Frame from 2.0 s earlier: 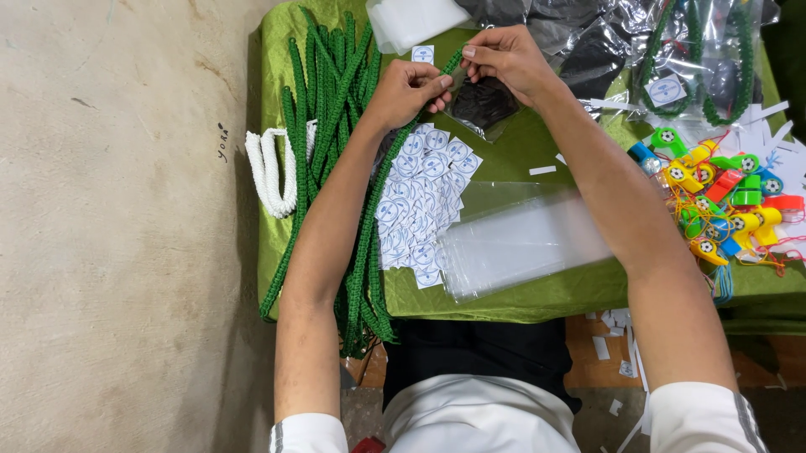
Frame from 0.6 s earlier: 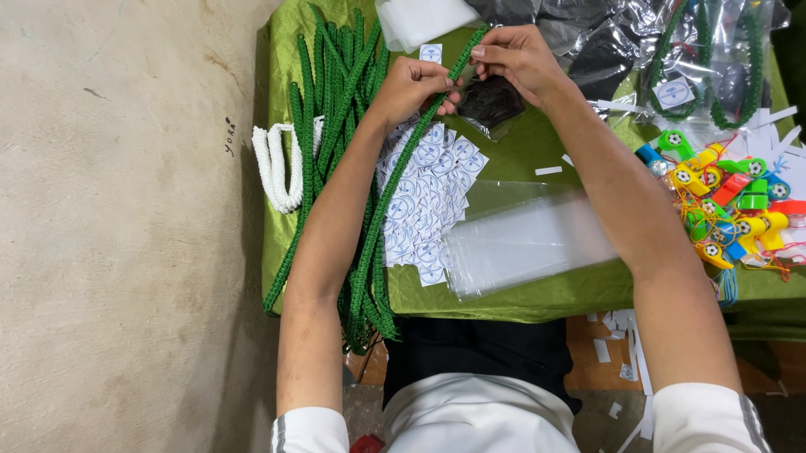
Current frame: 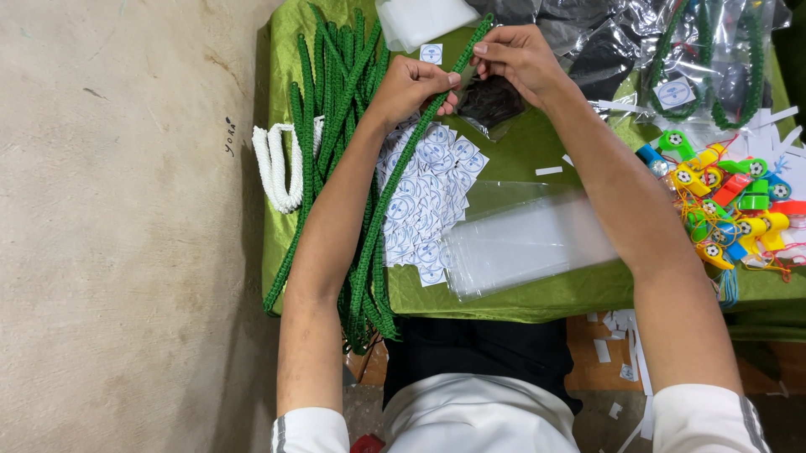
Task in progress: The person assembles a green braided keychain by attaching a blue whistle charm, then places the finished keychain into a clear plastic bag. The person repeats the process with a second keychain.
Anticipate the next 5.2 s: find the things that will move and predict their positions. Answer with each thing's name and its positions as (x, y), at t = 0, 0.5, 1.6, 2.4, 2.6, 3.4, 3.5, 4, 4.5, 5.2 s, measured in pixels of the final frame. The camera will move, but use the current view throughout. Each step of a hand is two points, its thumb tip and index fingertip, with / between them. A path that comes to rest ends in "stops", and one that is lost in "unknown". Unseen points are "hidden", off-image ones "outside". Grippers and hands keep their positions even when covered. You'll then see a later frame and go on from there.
green braided keychain cord: (399, 169) (401, 165) (416, 157) (416, 152) (417, 148) (417, 140) (419, 138) (431, 132) (432, 126) (436, 123)
right hand: (473, 51)/(471, 55) (464, 70)/(466, 68) (465, 65)/(468, 68) (474, 41)/(466, 60) (462, 66)/(468, 73) (461, 71)/(466, 76) (452, 89)/(451, 86) (471, 48)/(470, 57) (462, 75)/(464, 73) (468, 59)/(466, 65)

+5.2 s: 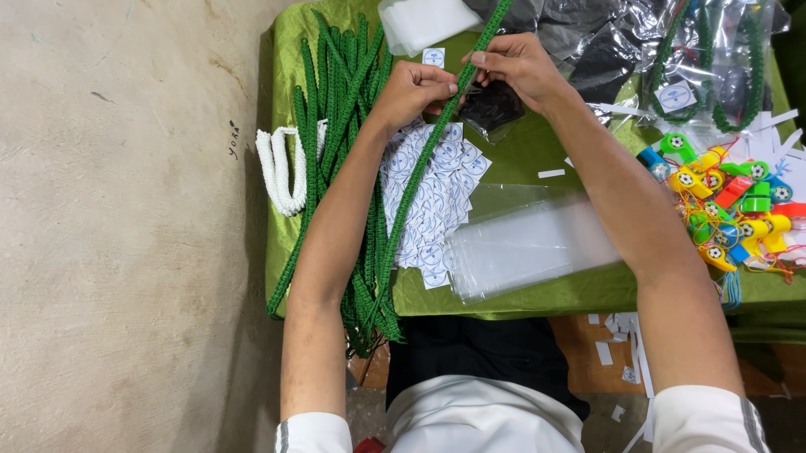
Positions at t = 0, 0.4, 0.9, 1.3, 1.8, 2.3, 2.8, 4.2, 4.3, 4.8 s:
green braided keychain cord: (440, 126) (439, 123) (443, 116) (448, 109) (453, 105) (454, 99) (454, 103) (464, 80) (462, 79) (462, 71)
right hand: (471, 62)/(470, 68) (462, 75)/(456, 70) (468, 66)/(461, 68) (472, 55)/(464, 61) (471, 54)/(463, 66) (466, 62)/(460, 67) (459, 80)/(454, 74) (469, 56)/(467, 62) (466, 64)/(458, 50) (464, 68)/(457, 55)

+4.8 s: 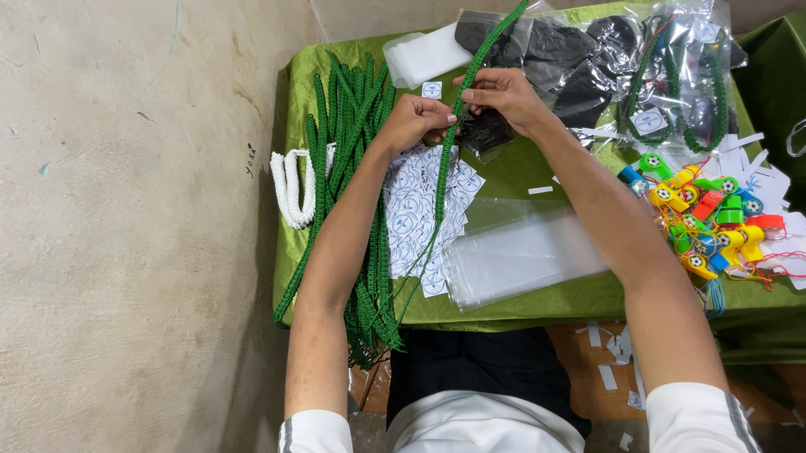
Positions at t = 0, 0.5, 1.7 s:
green braided keychain cord: (460, 101) (463, 91) (465, 81)

